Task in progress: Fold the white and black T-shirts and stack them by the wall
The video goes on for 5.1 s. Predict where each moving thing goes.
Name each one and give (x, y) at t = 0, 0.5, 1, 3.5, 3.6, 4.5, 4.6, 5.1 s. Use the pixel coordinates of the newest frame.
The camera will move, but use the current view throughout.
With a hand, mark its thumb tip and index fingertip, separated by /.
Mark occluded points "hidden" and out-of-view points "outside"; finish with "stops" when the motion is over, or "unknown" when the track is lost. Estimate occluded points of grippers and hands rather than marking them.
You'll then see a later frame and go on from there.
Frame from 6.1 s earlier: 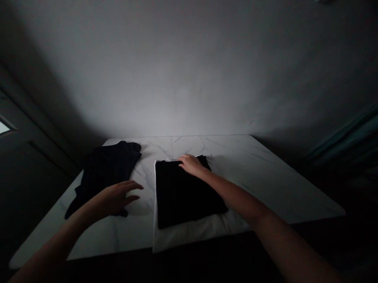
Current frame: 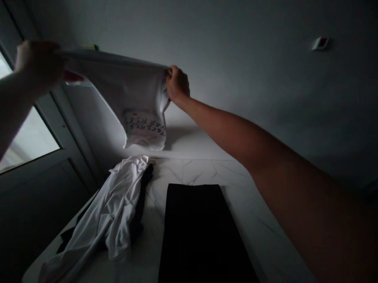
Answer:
white printed T-shirt: (127, 94) (112, 214) (47, 261) stops
right hand: (151, 90)/(149, 89) (108, 272)/(110, 264) (183, 205)/(180, 203) outside/(130, 273) (178, 268)/(166, 251) (260, 240)/(258, 223) stops

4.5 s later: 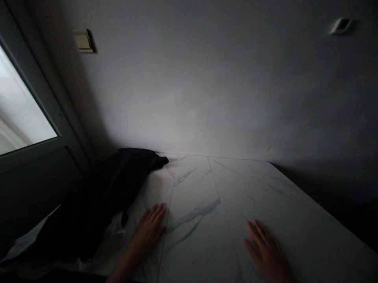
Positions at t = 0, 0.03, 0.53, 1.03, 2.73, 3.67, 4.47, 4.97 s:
black T-shirt with white neck label: (97, 204) (97, 204) (97, 204) (97, 204) (113, 182) (96, 196) (163, 234) (156, 225)
left hand: (162, 226)/(165, 209) (163, 226)/(166, 209) (162, 226)/(166, 209) (156, 226)/(165, 203) (143, 168)/(145, 162) (126, 156)/(131, 149) (184, 205)/(186, 201) (216, 216)/(211, 205)
right hand: (245, 241)/(246, 224) (245, 241)/(246, 224) (245, 241)/(246, 225) (246, 243)/(246, 227) (148, 150)/(150, 150) (147, 124)/(152, 135) (246, 226)/(250, 228) (228, 216)/(228, 219)

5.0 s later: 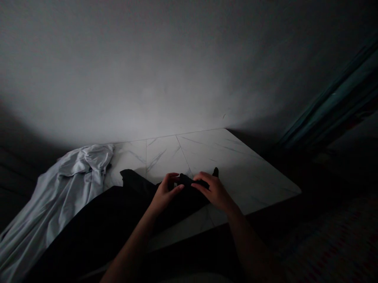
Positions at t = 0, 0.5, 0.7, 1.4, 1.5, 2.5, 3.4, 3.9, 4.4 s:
black T-shirt with white neck label: (127, 216) (125, 214) (126, 214) (143, 221) (143, 221) (130, 226) (160, 216) (161, 194) (137, 73)
left hand: (184, 186)/(180, 178) (181, 192)/(179, 179) (179, 188)/(175, 181) (171, 198)/(178, 185) (175, 194)/(181, 187) (180, 203)/(178, 192) (167, 184)/(168, 180) (130, 138)/(134, 138) outside
right hand: (192, 183)/(192, 185) (197, 184)/(195, 185) (195, 186)/(193, 179) (217, 186)/(210, 183) (219, 186)/(211, 182) (186, 179)/(189, 183) (191, 176)/(194, 182) (194, 156)/(194, 150) outside

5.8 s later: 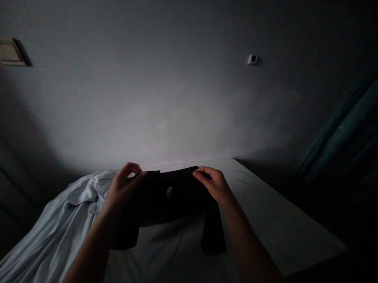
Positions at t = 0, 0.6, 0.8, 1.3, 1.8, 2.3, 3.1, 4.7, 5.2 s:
black T-shirt with white neck label: (168, 204) (173, 204) (173, 204) (172, 205) (171, 205) (173, 203) (175, 204) (168, 265) (162, 235)
left hand: (146, 173)/(141, 174) (173, 181)/(169, 178) (173, 180)/(169, 179) (174, 180)/(172, 177) (161, 175)/(156, 176) (171, 182)/(170, 176) (172, 177)/(174, 177) unknown
right hand: (193, 172)/(192, 175) (178, 179)/(178, 175) (179, 178)/(178, 175) (182, 175)/(176, 176) (168, 187)/(165, 172) (177, 179)/(181, 178) (179, 179)/(183, 177) (339, 229)/(331, 214) (232, 136)/(233, 139)

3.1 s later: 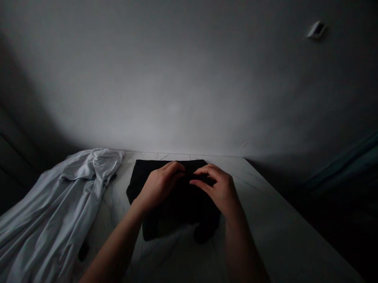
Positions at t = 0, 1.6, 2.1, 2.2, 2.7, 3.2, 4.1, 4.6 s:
black T-shirt with white neck label: (177, 200) outside (163, 255) (168, 226) (171, 206) (172, 205) (168, 213) (168, 213)

